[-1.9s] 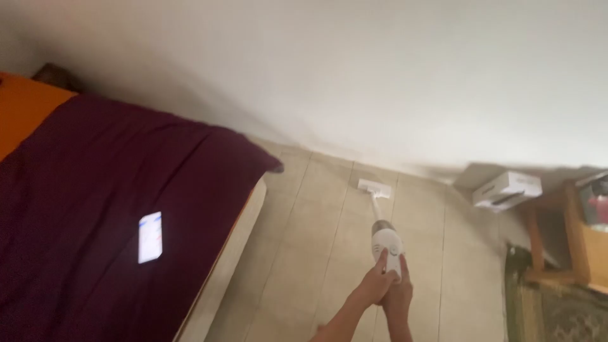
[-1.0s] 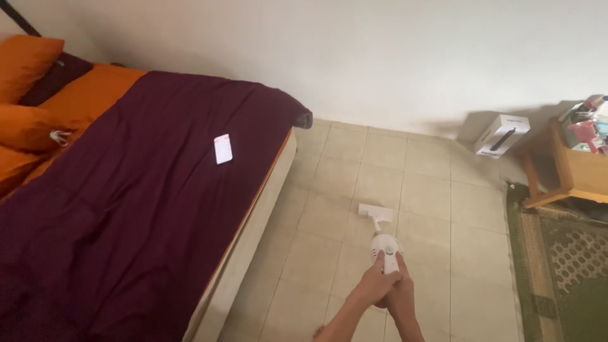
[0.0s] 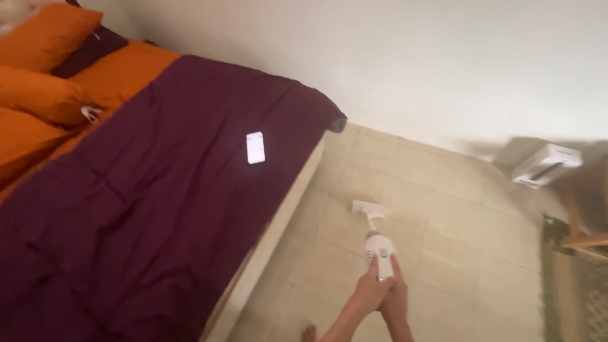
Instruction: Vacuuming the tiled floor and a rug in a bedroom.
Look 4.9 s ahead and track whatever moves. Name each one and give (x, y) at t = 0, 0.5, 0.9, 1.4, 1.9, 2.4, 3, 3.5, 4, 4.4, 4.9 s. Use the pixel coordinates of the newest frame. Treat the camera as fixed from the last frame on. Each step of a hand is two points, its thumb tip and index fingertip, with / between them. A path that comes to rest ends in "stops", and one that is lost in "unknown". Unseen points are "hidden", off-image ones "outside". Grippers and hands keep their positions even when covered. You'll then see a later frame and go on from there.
white stick vacuum cleaner: (377, 242) (376, 161) (382, 114) (387, 91) (366, 115) (316, 179) (266, 254) (280, 212) (308, 136) (324, 98) (329, 78)
left hand: (393, 279)/(371, 256) (388, 189)/(371, 176) (392, 138)/(378, 131) (396, 111)/(383, 107) (370, 134)/(360, 127) (314, 208)/(310, 193) (265, 295)/(259, 268) (278, 245)/(274, 225) (307, 158)/(304, 149) (324, 118)/(320, 111) (329, 92)/(325, 90)
right hand: (372, 277)/(395, 255) (374, 187)/(390, 178) (381, 137)/(395, 130) (384, 109)/(398, 105) (361, 139)/(377, 132) (303, 205)/(324, 196) (259, 292)/(280, 274) (273, 245)/(293, 231) (302, 160)/(319, 153) (316, 119)/(332, 110) (323, 97)/(337, 88)

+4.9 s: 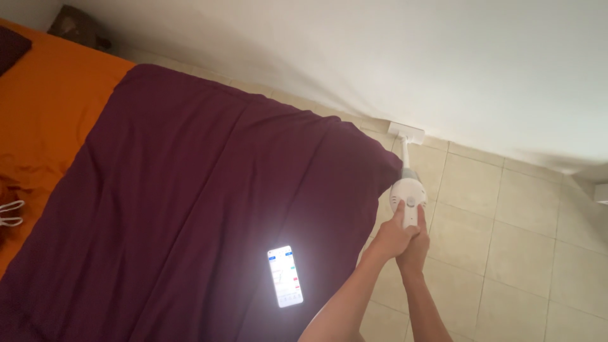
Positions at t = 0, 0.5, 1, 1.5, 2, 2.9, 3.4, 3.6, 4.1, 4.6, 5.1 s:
white stick vacuum cleaner: (408, 184) (391, 245) outside outside outside outside outside outside outside outside outside
left hand: (417, 229)/(397, 200) (401, 296)/(380, 257) outside outside outside outside outside outside outside outside outside
right hand: (398, 224)/(422, 205) (380, 289)/(407, 267) outside outside outside outside outside outside outside outside outside

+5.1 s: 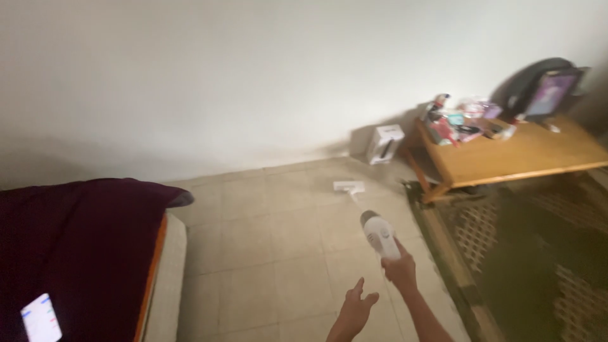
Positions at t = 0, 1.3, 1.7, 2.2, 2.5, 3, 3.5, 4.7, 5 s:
white stick vacuum cleaner: (373, 224) outside (494, 272) (459, 198) (479, 214) outside outside outside (524, 340)
left hand: (376, 294)/(360, 279) outside (513, 336)/(485, 320) (497, 279)/(470, 271) (512, 298)/(483, 287) outside outside outside outside
right hand: (385, 260)/(394, 236) outside (528, 325)/(523, 289) (474, 230)/(474, 207) (497, 247)/(494, 222) outside outside outside outside

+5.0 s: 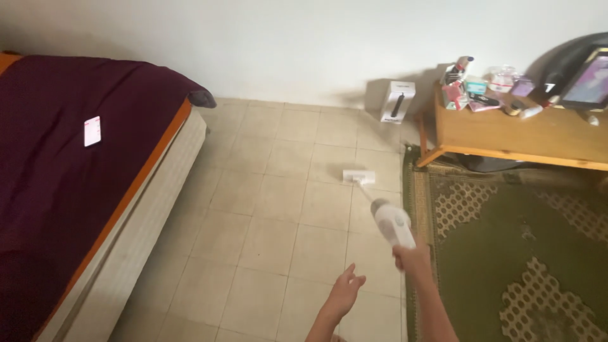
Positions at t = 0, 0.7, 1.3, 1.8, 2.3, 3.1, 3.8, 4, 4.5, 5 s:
white stick vacuum cleaner: (385, 212) (341, 249) outside (288, 216) (292, 158) (140, 187) (144, 97) (150, 86) (104, 96) (2, 161)
left hand: (362, 278)/(352, 265) (331, 299)/(321, 282) outside/(284, 336) (256, 267)/(253, 255) (226, 210)/(226, 204) (116, 211)/(126, 205) (108, 139)/(117, 139) (106, 127)/(115, 127) (69, 137)/(84, 131) outside/(8, 160)
right hand: (394, 250)/(400, 227) (349, 282)/(354, 252) outside (283, 254)/(298, 231) (290, 182)/(293, 187) (133, 220)/(135, 226) (136, 119)/(151, 108) (143, 104)/(156, 95) (96, 111)/(120, 97) outside/(20, 164)

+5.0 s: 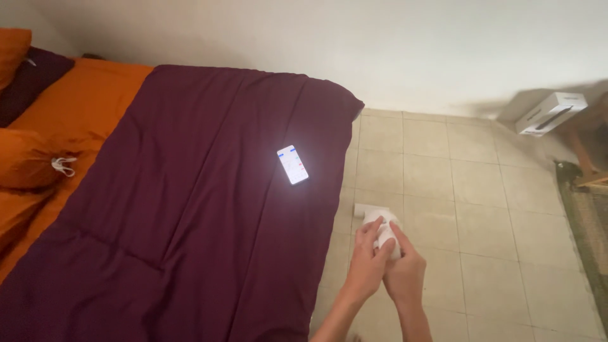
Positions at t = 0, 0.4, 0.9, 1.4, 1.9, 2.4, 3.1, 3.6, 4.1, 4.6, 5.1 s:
white stick vacuum cleaner: (379, 220) (386, 211) (404, 118) (406, 82) (399, 135) (404, 276) outside (409, 250) (395, 143) (385, 87) (376, 141)
left hand: (390, 242)/(381, 219) (393, 232)/(387, 216) (405, 142)/(396, 139) (398, 123)/(389, 117) (389, 168)/(380, 158) (397, 312)/(386, 293) outside (412, 280)/(416, 256) (386, 188)/(381, 173) (385, 139)/(377, 130) (371, 176)/(365, 165)
right hand: (379, 245)/(393, 223) (384, 237)/(392, 219) (402, 140)/(410, 127) (408, 99)/(416, 85) (403, 155)/(413, 138) (410, 309)/(419, 281) outside (416, 284)/(426, 261) (394, 172)/(403, 153) (387, 108)/(393, 91) (372, 168)/(381, 146)

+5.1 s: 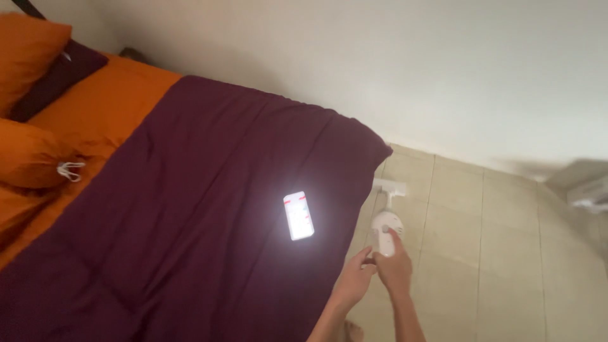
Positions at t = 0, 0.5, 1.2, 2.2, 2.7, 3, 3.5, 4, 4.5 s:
white stick vacuum cleaner: (387, 220) outside outside (455, 261) (458, 166) (447, 160) (392, 248) (371, 282) (394, 179)
left hand: (373, 266)/(369, 247) outside outside (429, 281)/(423, 270) (434, 221)/(427, 214) (424, 222)/(417, 215) (374, 292)/(371, 276) (357, 315)/(361, 297) (378, 228)/(375, 219)
right hand: (377, 253)/(391, 228) outside outside (458, 301)/(474, 272) (463, 197)/(472, 176) (448, 188)/(458, 168) (386, 289)/(401, 260) outside/(377, 304) (390, 218)/(403, 194)

